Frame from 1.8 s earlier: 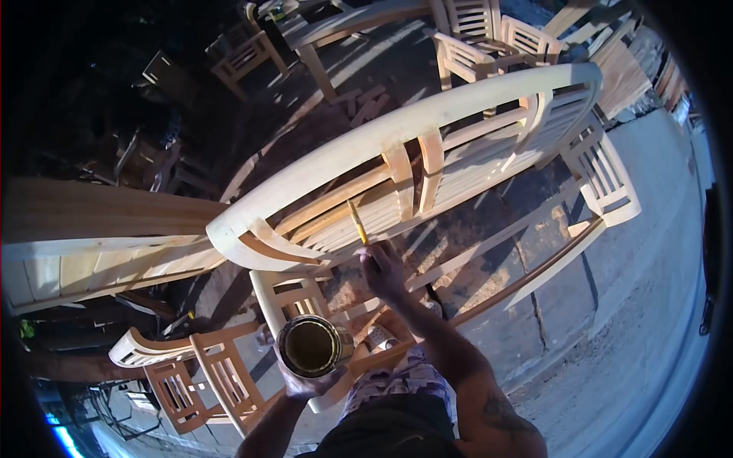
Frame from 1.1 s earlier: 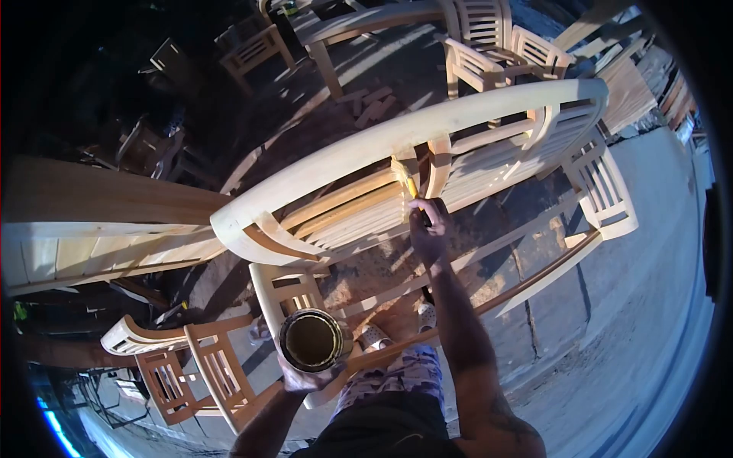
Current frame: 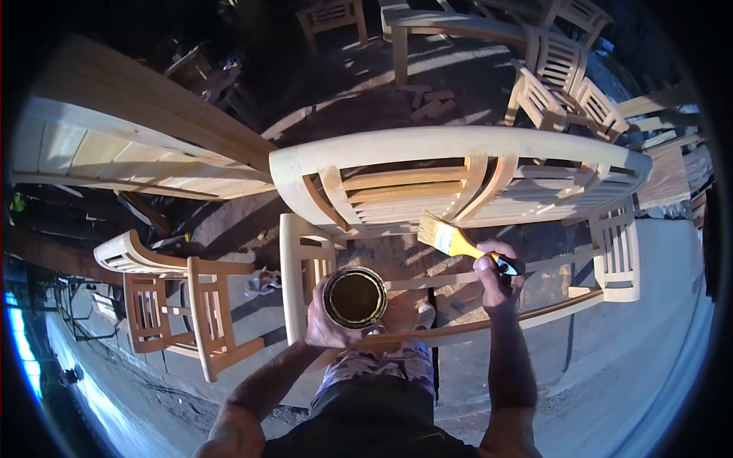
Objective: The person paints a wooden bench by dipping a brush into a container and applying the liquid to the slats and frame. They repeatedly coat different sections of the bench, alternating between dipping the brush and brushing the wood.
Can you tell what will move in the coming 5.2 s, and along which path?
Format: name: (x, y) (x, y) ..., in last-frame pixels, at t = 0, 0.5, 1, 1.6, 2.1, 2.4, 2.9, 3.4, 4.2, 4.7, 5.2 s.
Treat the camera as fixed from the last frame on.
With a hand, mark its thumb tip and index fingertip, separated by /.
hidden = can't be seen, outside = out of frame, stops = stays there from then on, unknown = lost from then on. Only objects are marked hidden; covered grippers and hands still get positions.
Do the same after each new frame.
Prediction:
open metal paint can: (354, 299) (378, 299) (374, 293) (386, 294) (403, 309) (391, 312) (361, 310) (353, 313) (340, 316) stops
yellow-handled paintbrush: (462, 245) (378, 298) (440, 287) (466, 316) (468, 246) (452, 223) (423, 227) (427, 221) (448, 217) (376, 217) (365, 224)
left hand: (373, 326)/(337, 274) (386, 311)/(359, 269) (378, 319)/(348, 264) (394, 320)/(363, 266) (418, 333)/(395, 288) (406, 336)/(386, 295) (375, 334)/(363, 300) (368, 339)/(350, 300) (357, 339)/(341, 302) (353, 338)/(330, 299) (352, 337)/(327, 295)
right hand: (476, 259)/(478, 247) (386, 305)/(384, 292) (460, 287)/(460, 274) (492, 337)/(489, 323) (478, 260)/(475, 254) (446, 236)/(451, 232) (434, 234)/(433, 233) (430, 233)/(434, 232) (438, 225)/(443, 223) (377, 225)/(381, 218) (374, 233)/(374, 229)

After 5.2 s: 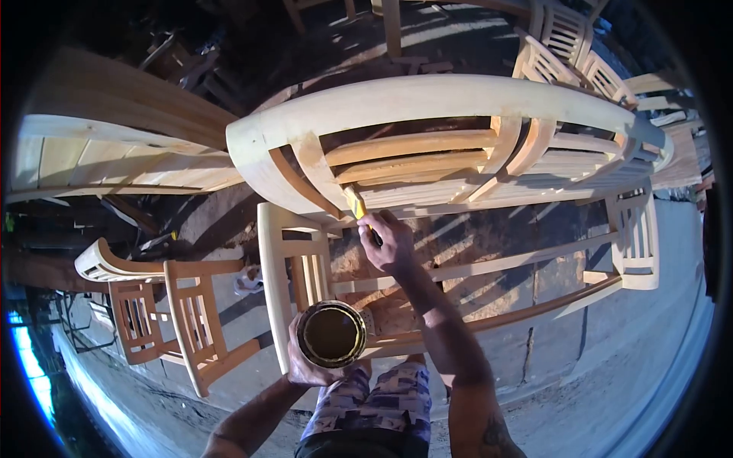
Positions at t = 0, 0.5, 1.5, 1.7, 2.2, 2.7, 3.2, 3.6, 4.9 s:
open metal paint can: (332, 333) (337, 330) (340, 328) (347, 328) (345, 331) (351, 336) (360, 340) (369, 337) (374, 321)
yellow-handled paintbrush: (360, 212) (397, 213) (374, 218) (459, 200) (417, 193) (409, 191) (456, 205) (473, 209) (480, 220)
left hand: (350, 365)/(313, 311) (358, 364)/(324, 311) (367, 365)/(356, 332) (372, 364)/(362, 333) (371, 368)/(354, 326) (375, 370)/(352, 318) (380, 370)/(361, 319) (389, 368)/(372, 319) (394, 349)/(371, 297)
right hand: (372, 223)/(373, 218) (388, 241)/(386, 233) (384, 235)/(384, 229) (453, 221)/(456, 215) (417, 201)/(424, 197) (415, 189)/(422, 189) (457, 217)/(460, 212) (471, 226)/(475, 220) (482, 237)/(484, 229)

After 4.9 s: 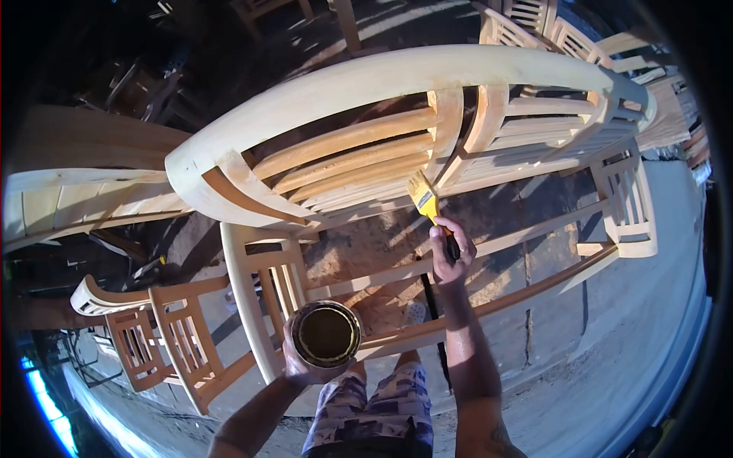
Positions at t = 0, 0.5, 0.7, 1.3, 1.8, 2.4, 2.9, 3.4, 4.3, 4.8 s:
open metal paint can: (325, 333) (343, 315) (341, 318) (335, 313) (324, 323) (322, 321) (324, 325) (322, 326) (308, 336) (310, 335)
yellow-handled paintbrush: (431, 211) (351, 326) (374, 329) (420, 315) (424, 226) (403, 200) (417, 200) (373, 203) (353, 212) (322, 231)
left hand: (352, 359)/(318, 309) (360, 336)/(322, 288) (359, 341)/(331, 290) (355, 336)/(328, 285) (347, 347)/(321, 301) (348, 347)/(326, 305) (347, 349)/(326, 305) (346, 353)/(319, 306) (333, 358)/(300, 312) (333, 358)/(304, 312)
right hand: (435, 230)/(437, 220) (352, 332)/(349, 324) (377, 335)/(376, 328) (447, 313)/(443, 308) (426, 246)/(433, 235) (399, 222)/(409, 210) (409, 219)/(416, 205) (378, 212)/(382, 202) (350, 230)/(352, 220) (329, 248)/(325, 239)

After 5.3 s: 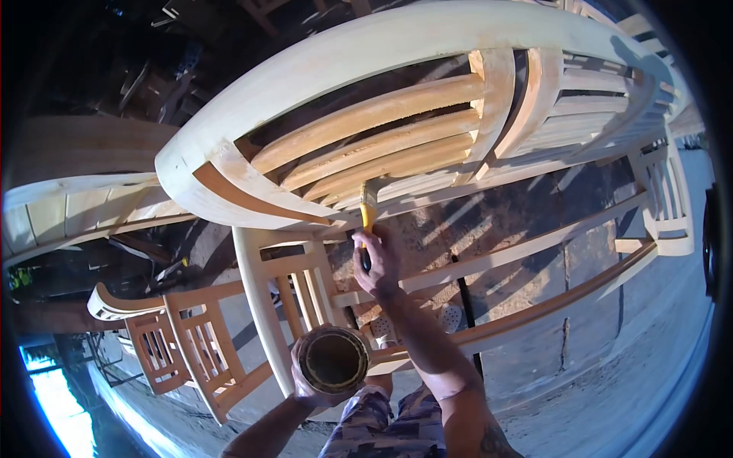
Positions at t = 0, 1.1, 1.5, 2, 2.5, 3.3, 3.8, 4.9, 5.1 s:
open metal paint can: (334, 360) (338, 361) (345, 362) (349, 360) (360, 359) (376, 360) (372, 357) hidden hidden
yellow-handled paintbrush: (366, 218) (475, 204) (376, 224) (370, 233) (443, 198) (470, 200) (468, 187) (354, 229) (368, 235)
left hand: (361, 386)/(328, 334) (368, 388)/(341, 337) (372, 386)/(343, 334) (376, 385)/(352, 335) (389, 387)/(371, 337) (404, 384)/(392, 340) (397, 383)/(378, 333) unknown
right hand: (364, 247)/(360, 235) (453, 223)/(458, 215) (388, 243)/(386, 233) (380, 251)/(376, 242) (444, 219)/(446, 210) (456, 219)/(458, 209) (457, 210)/(458, 200) (359, 246)/(357, 238) (361, 256)/(360, 249)

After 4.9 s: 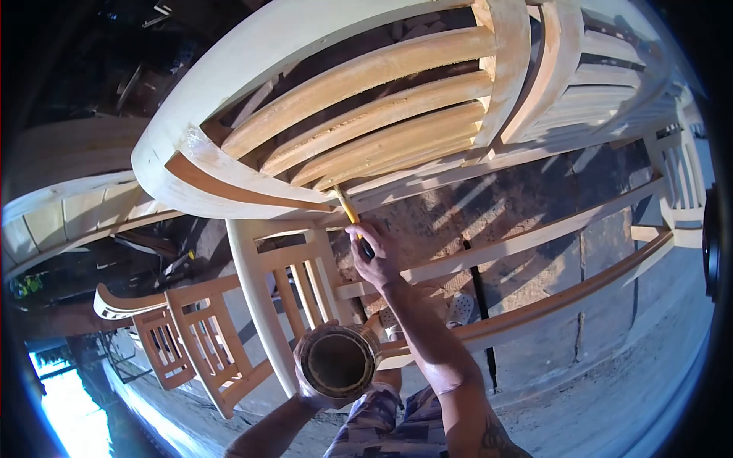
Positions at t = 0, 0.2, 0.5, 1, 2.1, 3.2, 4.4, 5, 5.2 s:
open metal paint can: hidden hidden hidden hidden (362, 355) (374, 351) (357, 348) (358, 345) (358, 338)
yellow-handled paintbrush: (352, 216) (367, 222) (391, 202) (404, 195) (402, 202) (456, 179) (389, 207) (394, 205) (403, 224)
right hand: (358, 235)/(355, 227) (360, 246)/(358, 239) (382, 224)/(386, 216) (400, 216)/(401, 210) (399, 217)/(400, 211) (448, 193)/(447, 186) (383, 226)/(383, 219) (396, 221)/(396, 212) (410, 239)/(410, 227)

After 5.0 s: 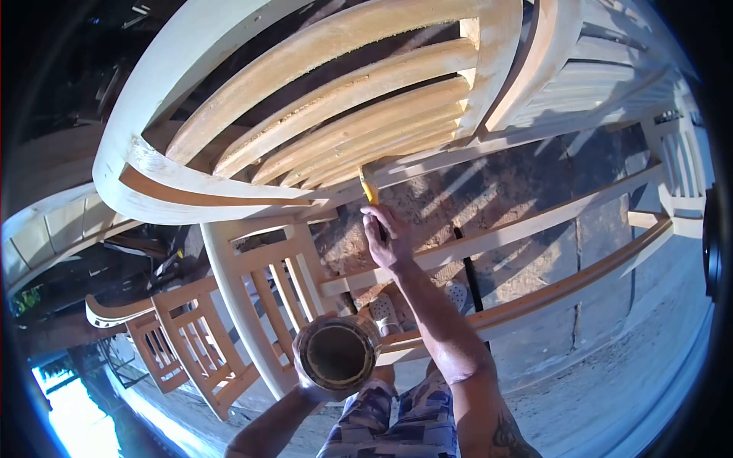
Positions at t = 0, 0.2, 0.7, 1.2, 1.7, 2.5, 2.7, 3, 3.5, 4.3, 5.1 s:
open metal paint can: (337, 354) (336, 347) (352, 319) (350, 323) (348, 325) (352, 328) (340, 332) (329, 343) stops
yellow-handled paintbrush: (372, 198) (381, 219) (367, 340) (344, 361) (381, 356) (442, 307) (434, 272) (359, 210) (359, 198) (365, 204) (398, 188)
left hand: (368, 375)/(336, 318) (367, 370)/(337, 315) (376, 340)/(327, 291) (374, 351)/(317, 295) (370, 350)/(326, 297) (371, 353)/(330, 293) (363, 354)/(312, 302) (356, 361)/(322, 312) (354, 366)/(319, 310) (352, 364)/(317, 310) (358, 366)/(330, 314)
right hand: (374, 216)/(374, 206) (390, 236)/(390, 222) (384, 363)/(366, 345) (355, 379)/(339, 362) (406, 378)/(394, 359) (483, 300)/(482, 292) (474, 271)/(464, 263) (378, 219)/(381, 210) (378, 204)/(379, 199) (376, 207)/(378, 201) (409, 206)/(410, 202)

